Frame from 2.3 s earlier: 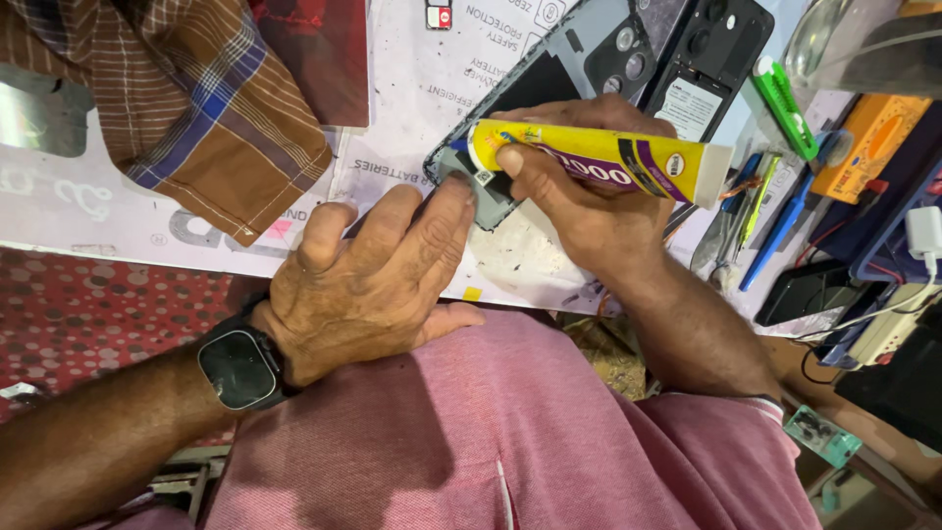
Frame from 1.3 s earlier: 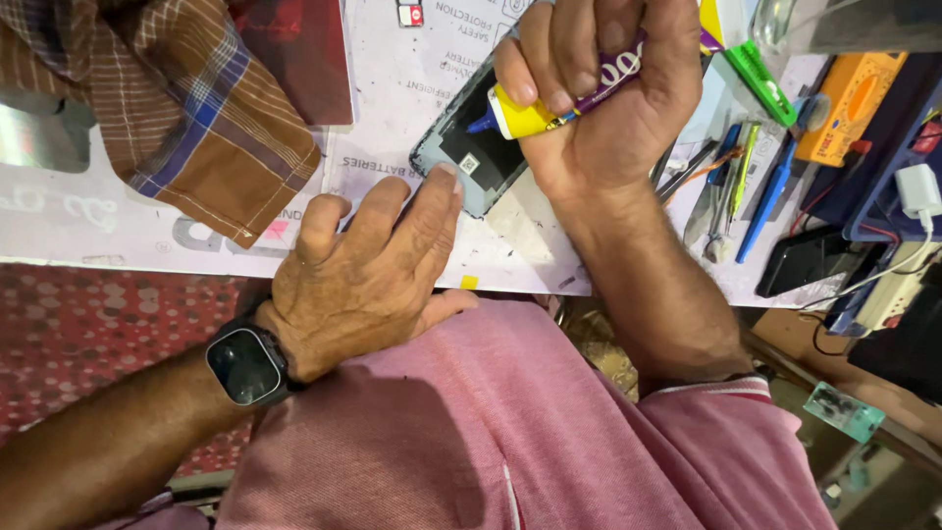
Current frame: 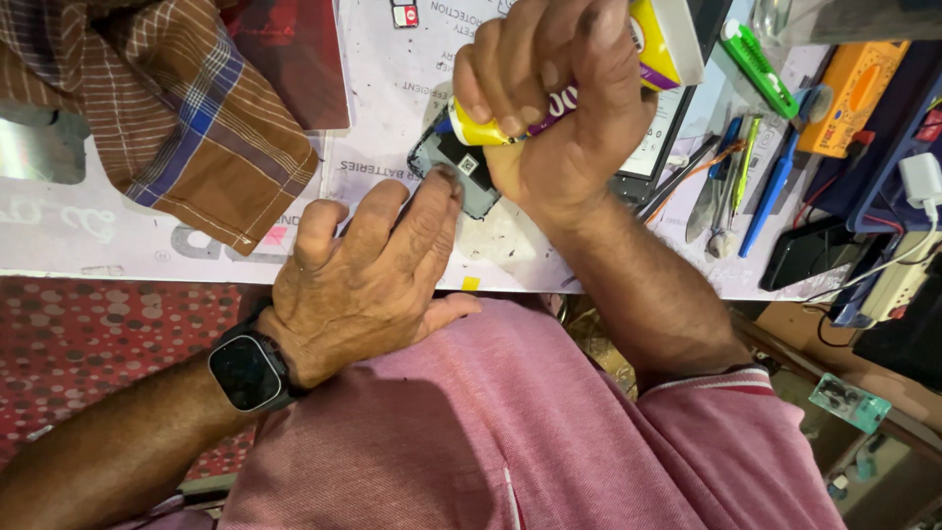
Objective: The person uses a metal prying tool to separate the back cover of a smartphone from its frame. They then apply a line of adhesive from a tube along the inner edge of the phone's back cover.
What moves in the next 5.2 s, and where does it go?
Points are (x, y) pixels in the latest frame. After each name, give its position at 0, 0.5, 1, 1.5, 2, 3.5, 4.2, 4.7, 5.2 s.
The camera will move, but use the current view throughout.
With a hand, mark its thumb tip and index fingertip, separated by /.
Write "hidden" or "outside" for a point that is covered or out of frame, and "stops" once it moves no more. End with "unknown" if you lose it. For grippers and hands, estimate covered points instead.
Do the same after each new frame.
yellow and purple adhesive tube: (571, 88) (593, 67) (579, 72) (601, 59) (590, 65) (620, 30) (626, 21) outside outside
right hand: (628, 28)/(562, 92) outside/(578, 65) outside/(564, 82) outside/(580, 65) outside/(566, 76) outside/(592, 51) outside/(602, 26) outside outside

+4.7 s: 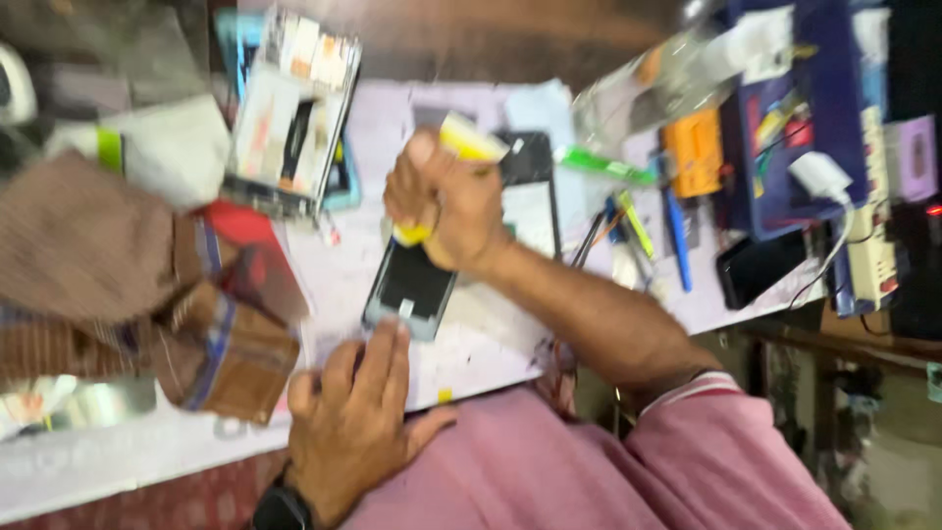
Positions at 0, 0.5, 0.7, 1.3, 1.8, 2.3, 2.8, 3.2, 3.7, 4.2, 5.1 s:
yellow and purple adhesive tube: (445, 184) (459, 179) (465, 180) (474, 190) (463, 193) (468, 186) (470, 178) (472, 172) (473, 170) (477, 159) (466, 157)
left hand: (458, 400)/(400, 326) (459, 403)/(407, 321) (460, 408)/(411, 322) (454, 414)/(407, 334) (453, 413)/(402, 333) (452, 411)/(402, 332) (452, 410)/(401, 331) (451, 409)/(400, 331) (451, 411)/(400, 331) (451, 416)/(400, 335) (452, 311)/(427, 276)
right hand: (425, 140)/(438, 188) (444, 137)/(455, 184) (453, 130)/(463, 183) (469, 144)/(472, 189) (449, 154)/(461, 190) (461, 145)/(468, 182) (466, 132)/(469, 175) (477, 121)/(472, 168) (472, 122)/(472, 167) (483, 112)/(475, 158) (465, 107)/(470, 155)

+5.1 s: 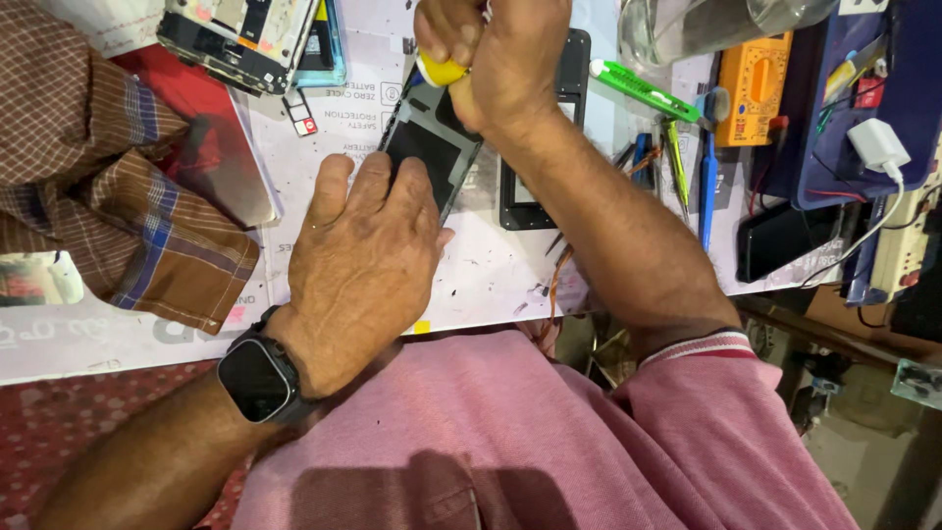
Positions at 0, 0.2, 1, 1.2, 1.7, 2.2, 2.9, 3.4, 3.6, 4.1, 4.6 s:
yellow and purple adhesive tube: (474, 29) (475, 23) (484, 19) (490, 11) (496, 7) outside outside (528, 1) outside (528, 5) (539, 12)
right hand: outside/(480, 29) outside/(478, 21) outside/(491, 21) outside/(499, 10) outside outside outside outside outside outside/(534, 2) outside/(546, 11)

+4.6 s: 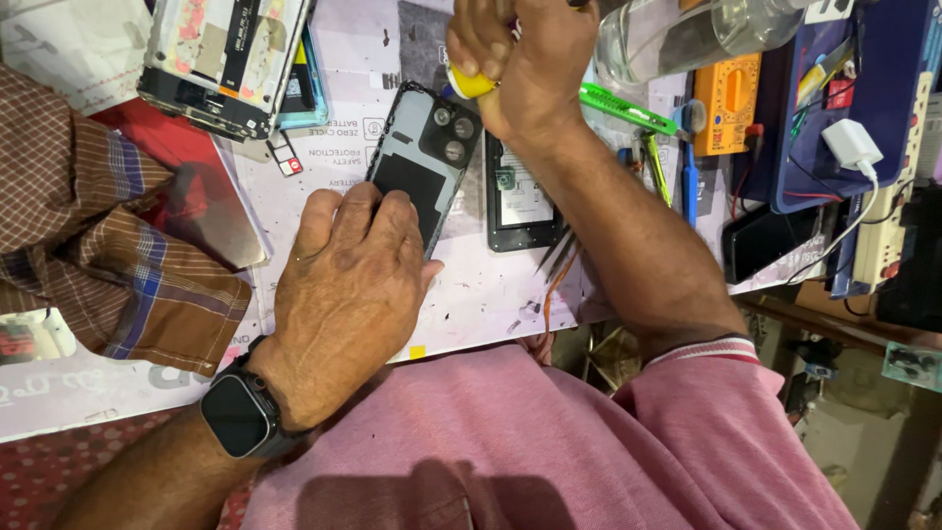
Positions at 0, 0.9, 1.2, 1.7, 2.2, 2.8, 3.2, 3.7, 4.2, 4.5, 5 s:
yellow and purple adhesive tube: (509, 35) (506, 43) (518, 49) (522, 59) (541, 64) (547, 74) (547, 75) (548, 78) (551, 90) stops
right hand: outside/(516, 33) outside/(513, 38) outside/(522, 45) outside/(528, 52) outside/(543, 61) (547, 16)/(548, 77) (543, 15)/(545, 80) (545, 25)/(549, 84) (554, 37)/(548, 94) (555, 33)/(545, 94) (552, 38)/(545, 104)

